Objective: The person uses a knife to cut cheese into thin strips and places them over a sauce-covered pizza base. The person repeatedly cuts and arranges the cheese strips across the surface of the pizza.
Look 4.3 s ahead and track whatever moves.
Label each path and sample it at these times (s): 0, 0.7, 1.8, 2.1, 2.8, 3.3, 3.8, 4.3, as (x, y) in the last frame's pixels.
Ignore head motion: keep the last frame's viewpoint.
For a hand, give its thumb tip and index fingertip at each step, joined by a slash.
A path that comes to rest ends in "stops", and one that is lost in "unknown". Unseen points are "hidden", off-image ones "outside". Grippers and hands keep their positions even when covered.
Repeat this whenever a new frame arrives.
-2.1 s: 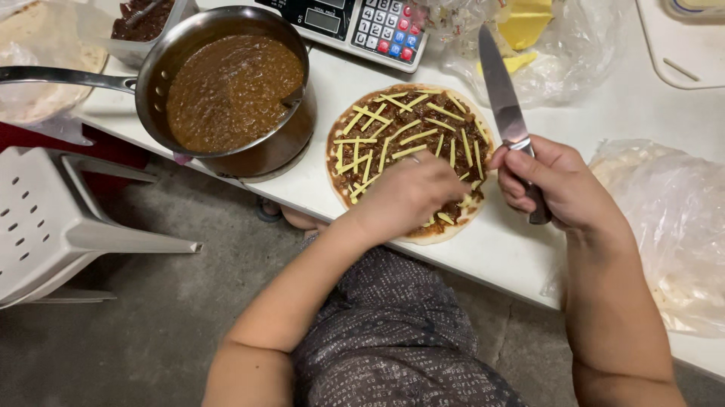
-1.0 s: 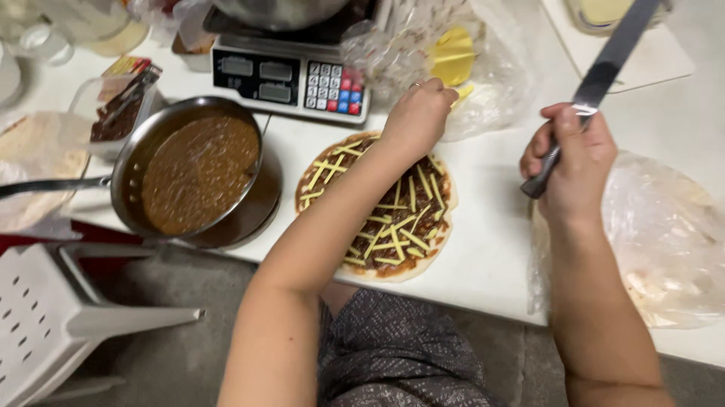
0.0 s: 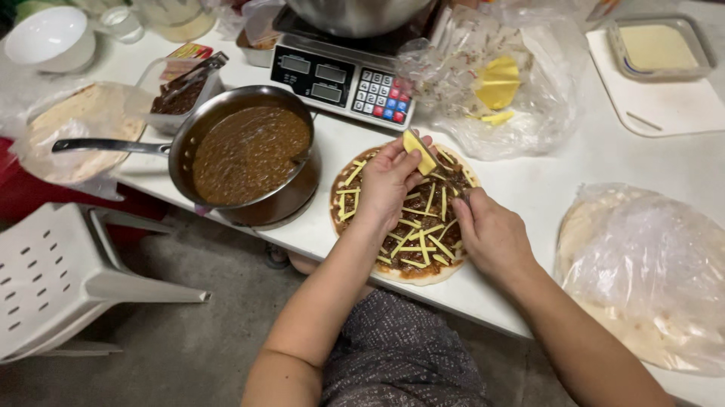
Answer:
steel kitchen knife: (455, 187) (455, 170) (458, 198) (444, 221) (436, 211) (431, 213) stops
yellow cheese piece: (419, 153) (430, 146) hidden hidden (402, 189) stops
left hand: (417, 151)/(418, 135) (431, 145)/(432, 125) (418, 156)/(433, 135) (402, 191)/(409, 174) (398, 189)/(400, 174) stops
right hand: (456, 202)/(467, 206) (461, 195)/(475, 201) (464, 216)/(455, 230) (460, 237)/(454, 253) (445, 239)/(454, 246) (439, 241)/(447, 237) (439, 238)/(447, 230) (439, 234)/(449, 229)

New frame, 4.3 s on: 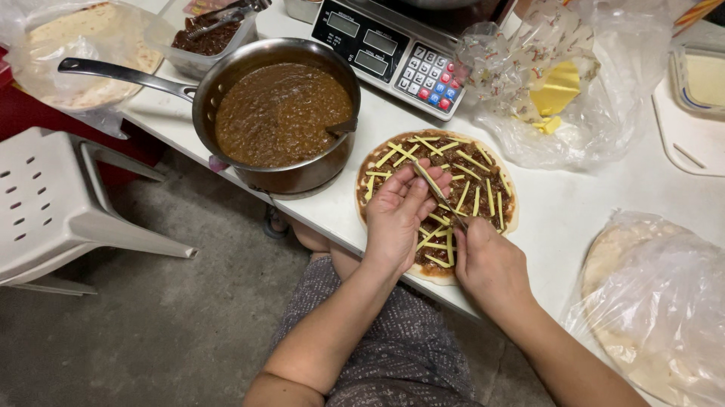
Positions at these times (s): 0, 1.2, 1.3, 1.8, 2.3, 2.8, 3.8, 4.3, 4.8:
steel kitchen knife: (450, 209) (458, 217) (466, 210) (537, 176) (535, 175) (478, 191) (477, 184) (533, 169) (529, 168)
yellow cheese piece: (429, 182) (420, 180) (430, 172) (438, 132) (441, 131) (447, 154) (461, 149) (462, 143) (466, 153)
left hand: (423, 180)/(428, 162) (423, 173)/(427, 163) (427, 165)/(432, 158) (440, 139)/(434, 131) (440, 137)/(436, 131) (444, 149)/(456, 136) (455, 149)/(461, 130) (468, 140)/(472, 131) (458, 150)/(460, 143)
right hand: (457, 233)/(468, 229) (468, 240)/(455, 248) (475, 233)/(461, 244) (531, 192)/(512, 200) (528, 194)/(509, 202) (475, 216)/(470, 220) (477, 208)/(488, 208) (527, 190)/(533, 192) (525, 193)/(533, 196)

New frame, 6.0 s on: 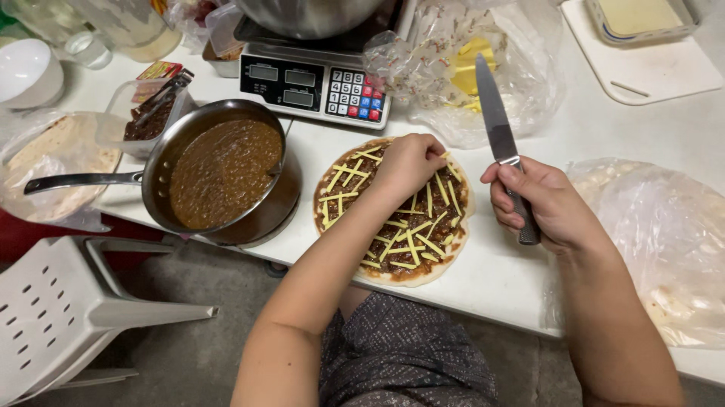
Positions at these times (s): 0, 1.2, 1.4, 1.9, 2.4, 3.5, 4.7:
steel kitchen knife: (504, 145) (601, 112) (593, 112) (445, 178) (426, 195) (487, 140) (419, 229)
yellow cheese piece: (471, 105) (479, 90) (480, 88) (389, 162) (379, 170) (437, 119) (362, 206)
left hand: (444, 161)/(440, 153) (474, 101)/(475, 101) (468, 96)/(473, 80) (386, 160)/(381, 144) (379, 164)/(374, 145) (435, 112)/(438, 102) (364, 204)/(365, 187)
right hand: (504, 169)/(489, 180) (581, 136)/(555, 140) (572, 135)/(550, 140) (445, 199)/(443, 203) (433, 215)/(440, 207) (487, 166)/(497, 167) (434, 250)/(432, 262)

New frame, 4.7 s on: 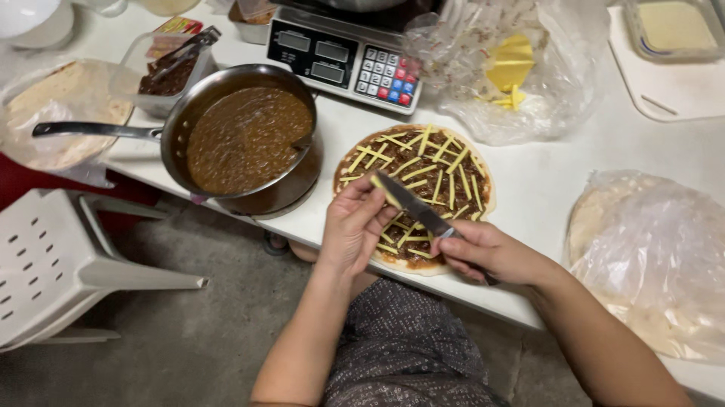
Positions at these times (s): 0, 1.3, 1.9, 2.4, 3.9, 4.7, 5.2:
steel kitchen knife: (432, 222) (440, 194) (485, 188) (535, 150) (649, 117) (622, 122) (509, 147)
yellow cheese piece: (385, 191) (405, 175) (440, 149) (465, 169) hidden hidden hidden
yellow cheese piece: (506, 102) (506, 102) (506, 102) (506, 102) (506, 102) (517, 94) (391, 143)
left hand: (380, 190)/(383, 174) (398, 177)/(399, 158) (436, 145)/(439, 133) (465, 174)/(466, 167) (487, 122)/(511, 118) (504, 104)/(506, 86) (371, 145)/(378, 137)
right hand: (444, 244)/(440, 256) (456, 217)/(463, 209) (497, 211)/(482, 221) (531, 171)/(514, 181) (625, 139)/(599, 145) (597, 145)/(574, 148) (499, 173)/(489, 178)

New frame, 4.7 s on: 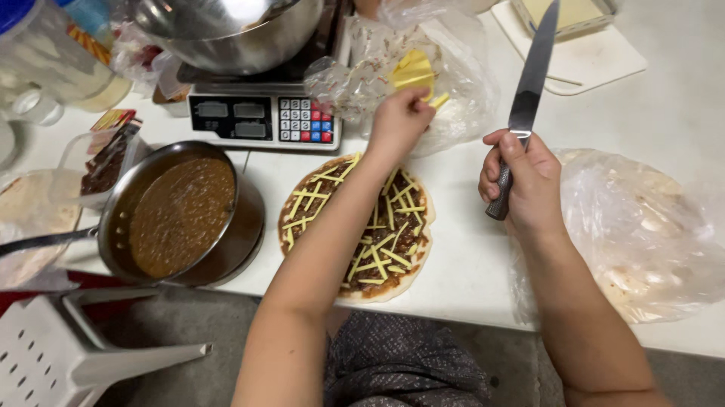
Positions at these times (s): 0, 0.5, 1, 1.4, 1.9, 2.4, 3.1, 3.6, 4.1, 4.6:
steel kitchen knife: (523, 110) (440, 153) (421, 186) (395, 209) (387, 207) (383, 205) (480, 114) (460, 134) (400, 181) (392, 192)
yellow cheese piece: (437, 102) (326, 179) (344, 201) (348, 206) (343, 191) (344, 187) (413, 109) (393, 133) (370, 160) (345, 190)
left hand: (430, 112)/(428, 95) (310, 185)/(316, 175) (330, 190)/(331, 178) (337, 192)/(339, 181) (345, 197)/(334, 174) (345, 191)/(337, 170) (422, 105)/(415, 90) (398, 105)/(397, 80) (334, 164)/(338, 137) (336, 188)/(337, 168)
right hand: (508, 135)/(492, 142) (438, 179)/(432, 185) (422, 209)/(419, 214) (405, 233)/(408, 230) (400, 232)/(408, 225) (399, 228)/(408, 220) (479, 141)/(486, 142) (457, 163)/(454, 167) (421, 207)/(414, 219) (402, 216)/(403, 215)

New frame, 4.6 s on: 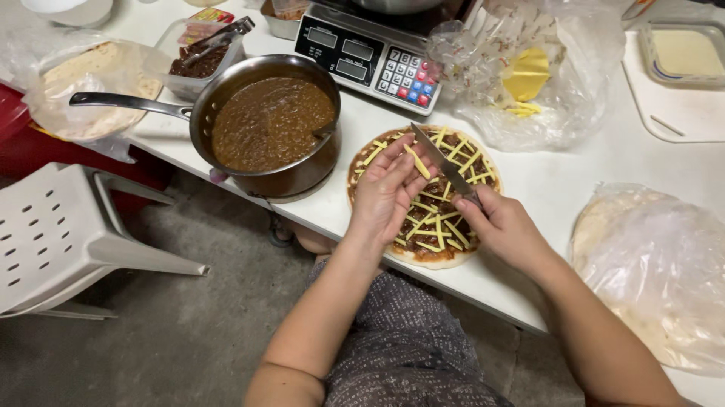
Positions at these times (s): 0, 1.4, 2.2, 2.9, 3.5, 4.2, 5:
steel kitchen knife: (457, 180) (537, 133) (483, 189) (499, 180) (514, 167) (468, 195) (615, 129)
yellow cheese piece: (417, 162) (483, 197) stops
left hand: (409, 156)/(414, 139) (470, 205)/(480, 191) (422, 151)/(433, 116) (439, 162)/(445, 150) (433, 184)/(453, 179) (420, 150)/(431, 138) (500, 120)/(498, 120)
right hand: (459, 205)/(458, 206) (533, 162)/(539, 159) (495, 221)/(481, 228) (506, 209)/(489, 218) (514, 194)/(498, 200) (473, 218)/(465, 222) (589, 150)/(573, 153)

